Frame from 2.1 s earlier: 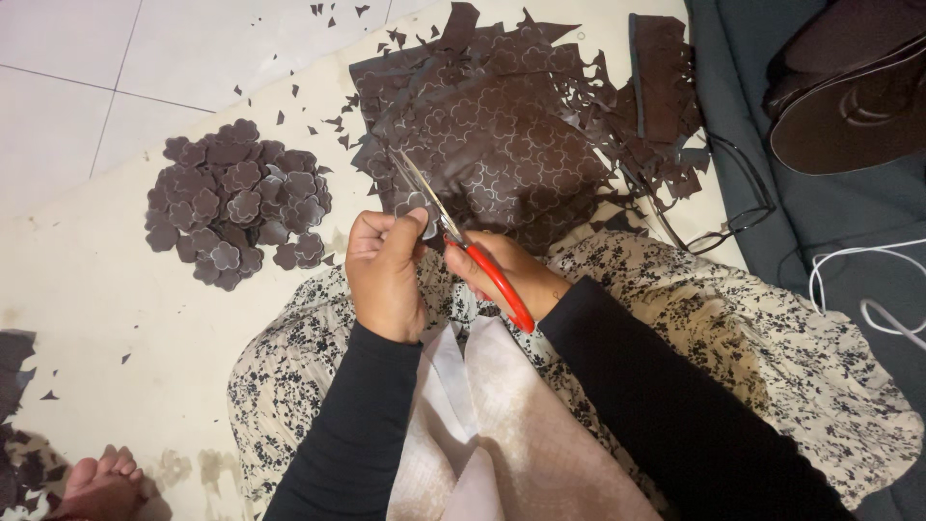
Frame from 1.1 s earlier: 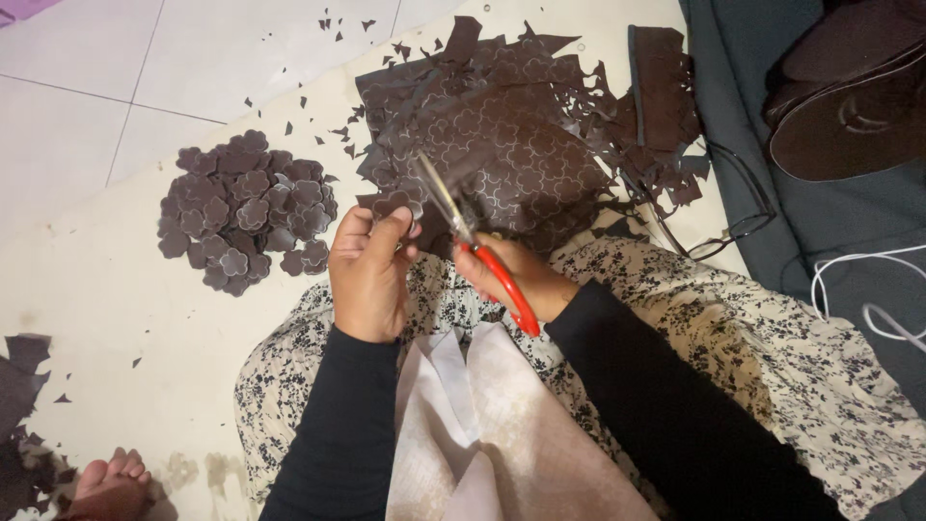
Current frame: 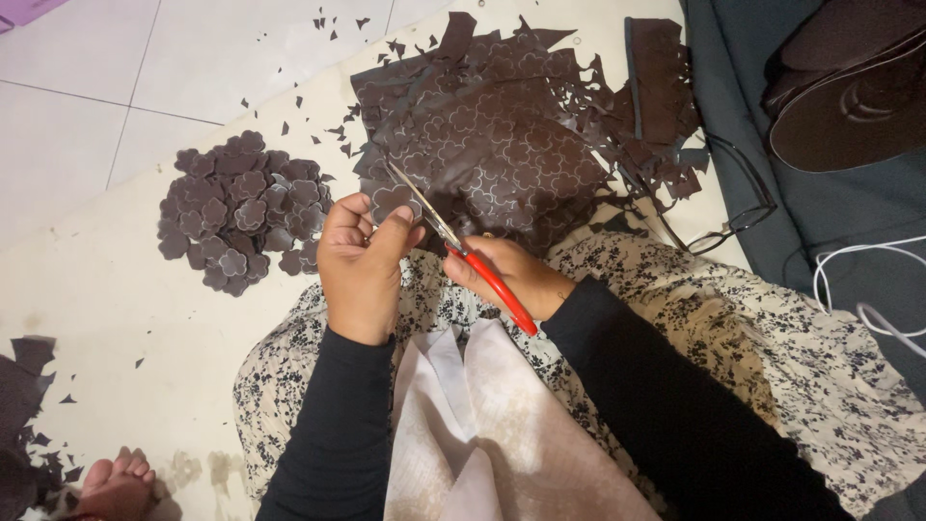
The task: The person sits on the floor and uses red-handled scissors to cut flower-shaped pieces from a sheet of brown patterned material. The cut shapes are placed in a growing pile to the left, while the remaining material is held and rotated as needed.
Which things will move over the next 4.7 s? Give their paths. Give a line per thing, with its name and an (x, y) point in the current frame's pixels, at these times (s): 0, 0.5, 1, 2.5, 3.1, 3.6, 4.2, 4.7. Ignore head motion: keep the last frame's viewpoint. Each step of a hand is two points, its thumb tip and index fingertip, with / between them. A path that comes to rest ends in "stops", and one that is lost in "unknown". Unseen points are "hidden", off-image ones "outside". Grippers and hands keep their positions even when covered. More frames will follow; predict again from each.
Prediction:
red-handled scissors: (462, 250) (464, 254) (461, 257) (474, 243) stops
brown flower-shaped piece: (395, 207) (387, 206) (388, 202) (414, 197) (428, 196) (433, 198) (419, 200) (409, 202)
left hand: (402, 212)/(386, 199) (394, 212)/(383, 200) (393, 207)/(399, 215) (421, 196)/(420, 205) (431, 195)/(432, 205) (437, 198)/(437, 211) (423, 202)/(421, 208) (412, 203)/(404, 209)
right hand: (448, 262)/(461, 280) (447, 266)/(476, 287) (444, 271)/(463, 287) (459, 249)/(466, 270) (458, 245)/(448, 250) (461, 241)/(447, 248) (461, 249)/(475, 270) (456, 254)/(477, 277)

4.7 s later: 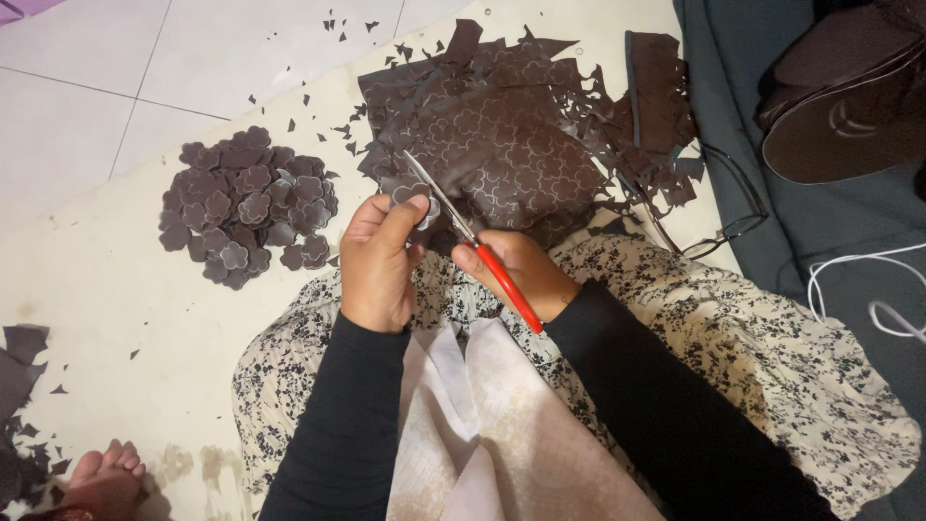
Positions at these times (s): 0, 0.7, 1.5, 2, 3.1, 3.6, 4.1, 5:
left hand: (415, 202)/(407, 208) (406, 200)/(412, 203) (413, 208)/(421, 221) (408, 209)/(417, 214) (417, 207)/(409, 208) stops

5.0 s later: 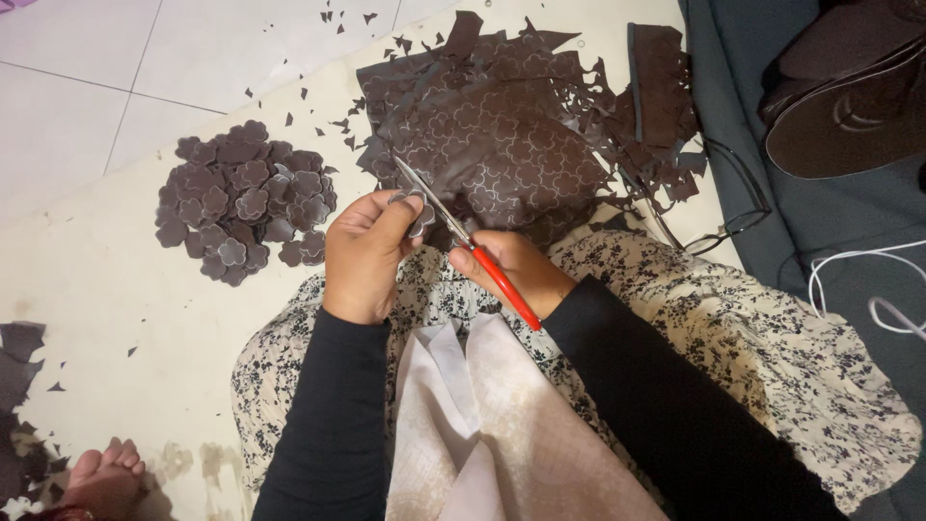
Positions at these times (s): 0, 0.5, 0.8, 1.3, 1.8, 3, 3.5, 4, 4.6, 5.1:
red-handled scissors: (470, 246) (476, 240) (473, 242) (475, 242) (480, 239) (535, 192) (556, 175) (562, 177) (559, 172) (549, 175)
left hand: (409, 201)/(414, 202) (408, 191)/(413, 194) (413, 195)/(415, 201) (421, 191)/(426, 197) (422, 193)/(426, 197) (245, 157)/(181, 167) (456, 210)/(444, 179) (230, 407)/(252, 412) (86, 406)/(124, 413) (451, 206)/(433, 184)
right hand: (453, 254)/(475, 279) (458, 250)/(480, 276) (456, 253)/(477, 276) (459, 256)/(479, 276) (461, 246)/(491, 275) (518, 185)/(523, 225) (526, 142)/(526, 183) (540, 162)/(539, 190) (535, 161)/(534, 186) (506, 167)/(507, 182)

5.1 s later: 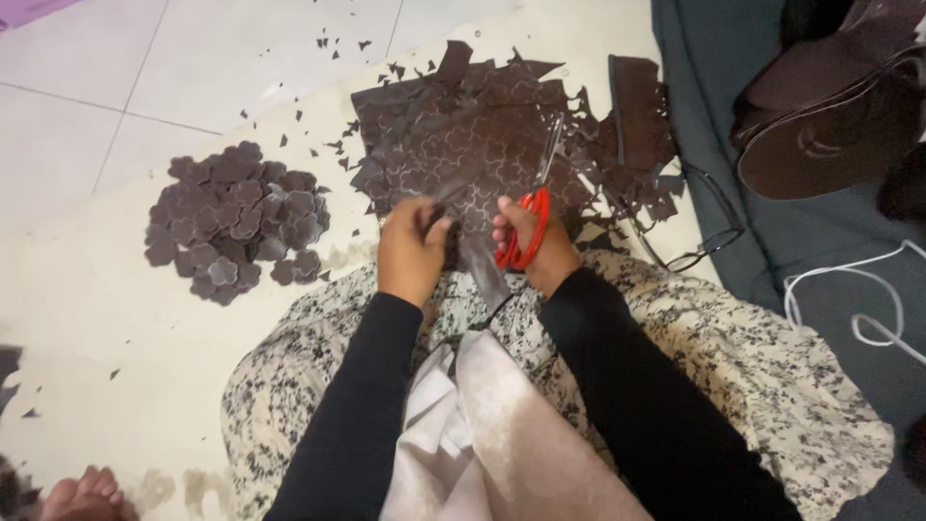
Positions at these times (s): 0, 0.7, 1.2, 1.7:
red-handled scissors: (537, 195) (535, 200) (568, 190) (654, 213)
strip of brown patterned material: (450, 191) (428, 172) (505, 224) (550, 227)
left hand: (442, 224)/(425, 203) (437, 216)/(443, 214) (474, 259)/(496, 241) (471, 253)/(475, 237)
right hand: (496, 187)/(496, 201) (495, 190)/(492, 206) (512, 187)/(533, 179) (592, 200)/(614, 197)

